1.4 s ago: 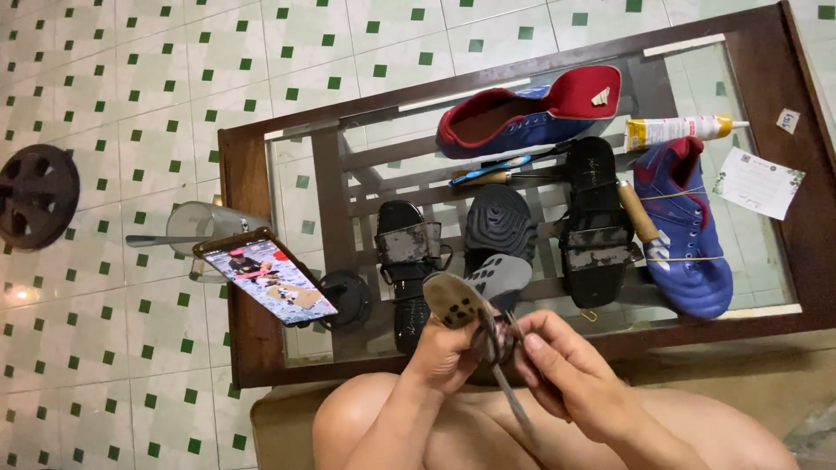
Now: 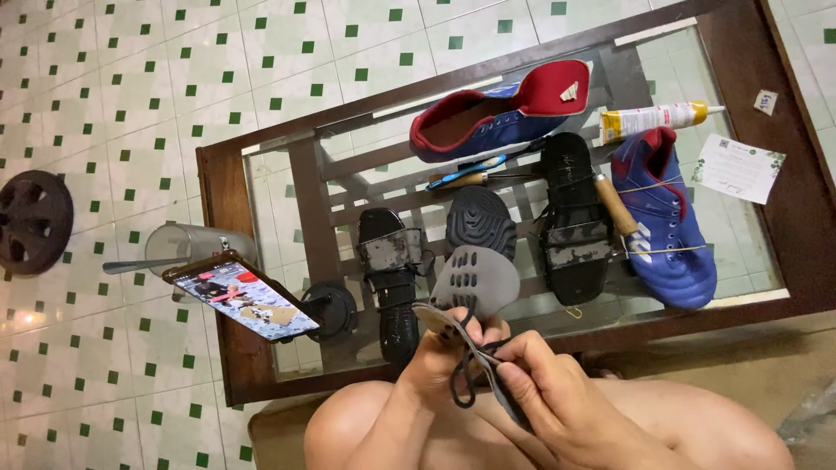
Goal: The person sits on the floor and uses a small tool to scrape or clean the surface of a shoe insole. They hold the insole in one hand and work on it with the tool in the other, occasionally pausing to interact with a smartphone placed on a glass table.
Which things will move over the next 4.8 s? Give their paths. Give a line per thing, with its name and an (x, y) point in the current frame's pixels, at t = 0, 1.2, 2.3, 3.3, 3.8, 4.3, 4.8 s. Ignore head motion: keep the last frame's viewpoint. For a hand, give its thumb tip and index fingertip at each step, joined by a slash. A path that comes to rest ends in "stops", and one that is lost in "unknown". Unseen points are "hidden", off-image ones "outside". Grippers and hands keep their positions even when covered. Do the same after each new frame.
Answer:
grey perforated sandal strap: (475, 278) (469, 276) (470, 276) (470, 278) (459, 272) stops
black cord: (464, 372) (487, 333) (491, 330) (488, 337) (484, 328) (491, 338) (492, 329)
right hand: (505, 369)/(503, 372) (504, 355)/(499, 365) (510, 346)/(506, 359) (511, 346)/(510, 360) (512, 367)/(489, 344) (509, 366)/(501, 367) (507, 354)/(508, 365)

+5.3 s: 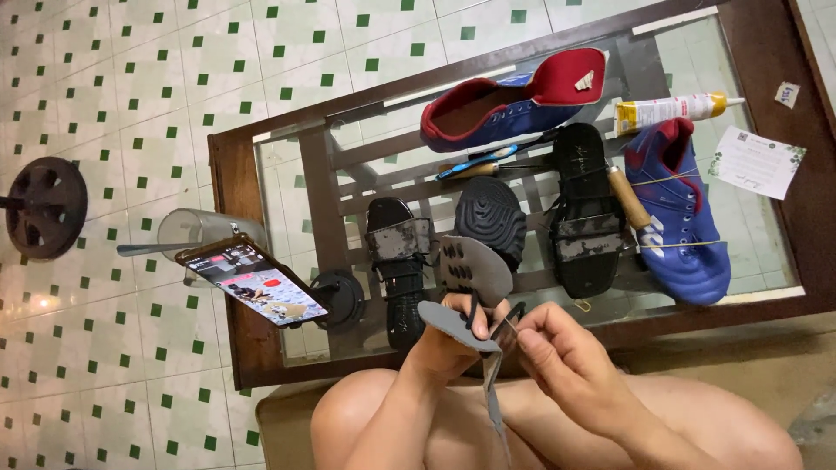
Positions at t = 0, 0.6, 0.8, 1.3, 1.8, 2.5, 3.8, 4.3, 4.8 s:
worn grey insole: (482, 349) (488, 345) (487, 344) (499, 348) (505, 345) (491, 359) (482, 323) (486, 323) (500, 327)
small metal tool: (511, 328) (506, 337) (521, 322) (532, 301) (536, 307) (532, 317) hidden hidden hidden
grey perforated sandal strap: (474, 268) (479, 266) (477, 266) (480, 246) (478, 246) (459, 258) (469, 240) stops
black cord: (509, 317) (506, 320) (515, 311) (529, 328) hidden hidden (626, 370) (627, 361) (584, 331)
left hand: (500, 339)/(474, 341) (495, 347)/(484, 335) (497, 347)/(483, 336) (499, 321)/(502, 297) (495, 325)/(491, 322) (503, 319)/(501, 311) (474, 274)/(460, 272) (478, 272)/(457, 270) (493, 307)/(479, 280)
right hand: (523, 336)/(521, 352) (519, 342)/(523, 358) (530, 330)/(534, 346) (542, 310)/(544, 322) (532, 311)/(524, 312) (527, 319)/(534, 329) unknown

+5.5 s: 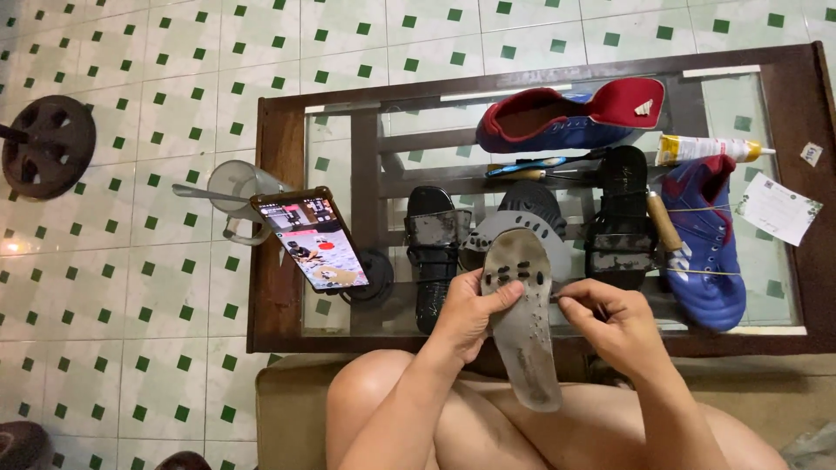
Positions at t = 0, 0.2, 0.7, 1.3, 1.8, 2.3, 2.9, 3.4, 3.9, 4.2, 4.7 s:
worn grey insole: (522, 320) (522, 320) (526, 319) (528, 325) (527, 322) (527, 321) (526, 319) (525, 319) (522, 316) (523, 313) (521, 299)
small metal tool: (556, 298) (566, 299) (591, 301) (583, 294) (586, 294) (585, 294) (587, 297) (589, 294) (560, 295) (567, 295) (580, 295)
left hand: (525, 283)/(518, 272) (523, 280)/(518, 273) (531, 281)/(527, 274) (528, 285)/(531, 282) (529, 284)/(528, 275) (530, 285)/(529, 275) (531, 288)/(532, 279) (530, 288)/(531, 277) (518, 278)/(527, 274) (518, 273)/(538, 273) (522, 275)/(532, 270)
right hand: (566, 299)/(557, 302) (556, 292)/(543, 291) (547, 290)/(540, 290) (550, 296)/(544, 297) (550, 289)/(545, 292) (550, 290)/(546, 295) (550, 293)/(543, 294) (548, 292)/(547, 301) (580, 300)/(567, 280) (621, 314)/(607, 284) (604, 320)/(596, 286)

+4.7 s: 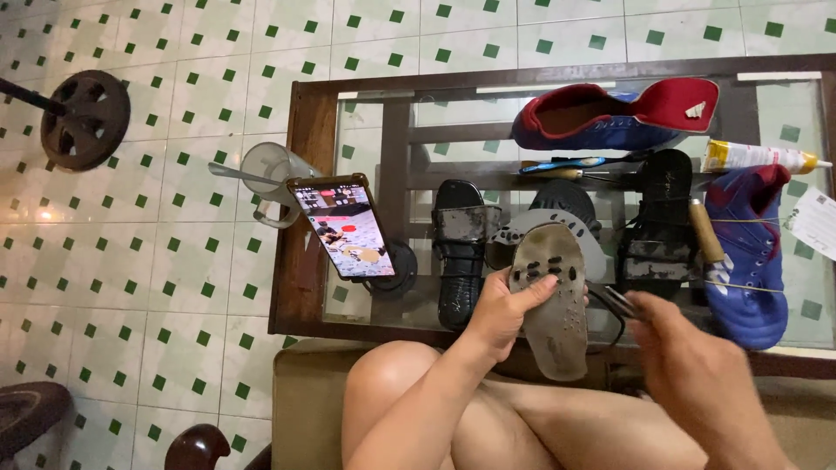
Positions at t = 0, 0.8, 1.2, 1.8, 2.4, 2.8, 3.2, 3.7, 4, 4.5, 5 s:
small metal tool: (614, 302) (574, 290) (572, 292) stops
left hand: (555, 277)/(565, 273) (551, 279)/(553, 279) (551, 280)/(554, 280) (550, 280)/(551, 288) (550, 281)/(550, 290) (547, 280)/(546, 288) (548, 280)/(542, 295) (549, 281)/(554, 286) stops
right hand: (638, 330)/(632, 294) (594, 309)/(594, 294) (584, 312)/(585, 304) (582, 306)/(580, 315) (579, 304)/(580, 316) (580, 301)/(577, 301) (581, 303)/(585, 297) (580, 304)/(590, 298) (581, 305)/(582, 317) stops

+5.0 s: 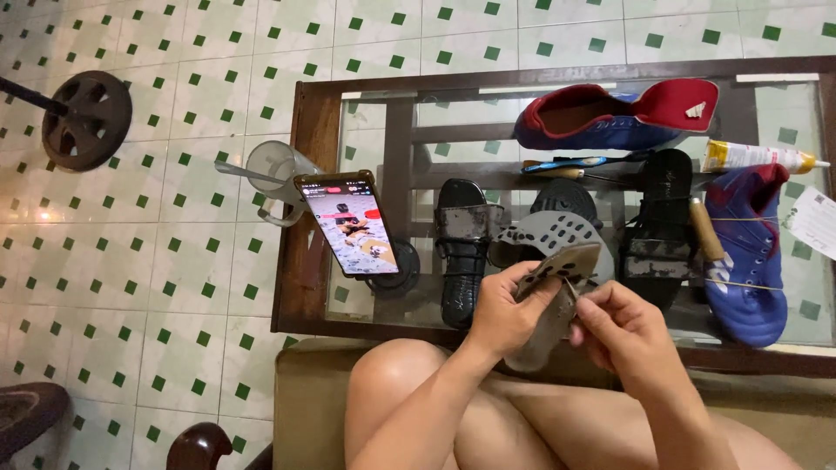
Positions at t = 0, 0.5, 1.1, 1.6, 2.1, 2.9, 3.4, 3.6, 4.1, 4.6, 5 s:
worn grey insole: (553, 303) (547, 295) (551, 299) (546, 293) stops
grey perforated sandal strap: (554, 232) (557, 218) (552, 218) (544, 219) (545, 219) (548, 218) (549, 217) (549, 218) (549, 218) (549, 215) (549, 211)
left hand: (556, 280)/(559, 280) (543, 273)/(551, 273) (547, 272)/(555, 272) (546, 271)/(552, 277) (547, 272)/(552, 277) (548, 273)/(552, 279) (548, 272)/(552, 277) (549, 272)/(551, 282) (548, 272)/(553, 279) (546, 269)/(551, 277) (540, 267)/(546, 272)
right hand: (581, 304)/(585, 318) (593, 294)/(586, 279) (585, 306)/(583, 314) (580, 302)/(578, 311) (579, 302)/(580, 311) (583, 295)/(590, 289) (583, 298)/(586, 297) (584, 293)/(586, 300) (581, 294)/(583, 296) (582, 294)/(585, 297) (579, 294)/(583, 286)

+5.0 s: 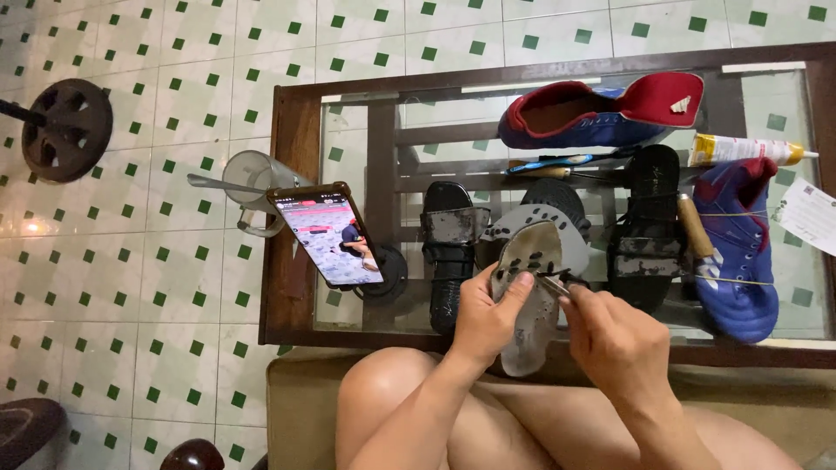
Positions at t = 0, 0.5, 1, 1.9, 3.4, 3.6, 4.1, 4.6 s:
worn grey insole: (530, 298) (529, 296) (530, 296) (529, 302) (536, 314) (537, 308) (538, 301) (531, 298)
black cord: (570, 277) (570, 276) (568, 277) (562, 265) (572, 267) (568, 278) (572, 266) (565, 260)
right hand: (569, 300)/(573, 292) (569, 302)/(574, 293) (568, 304)/(570, 294) (568, 303)/(569, 318) (573, 303)/(561, 320) (579, 308)/(578, 303) (582, 308)/(581, 302) (570, 304)/(573, 295)

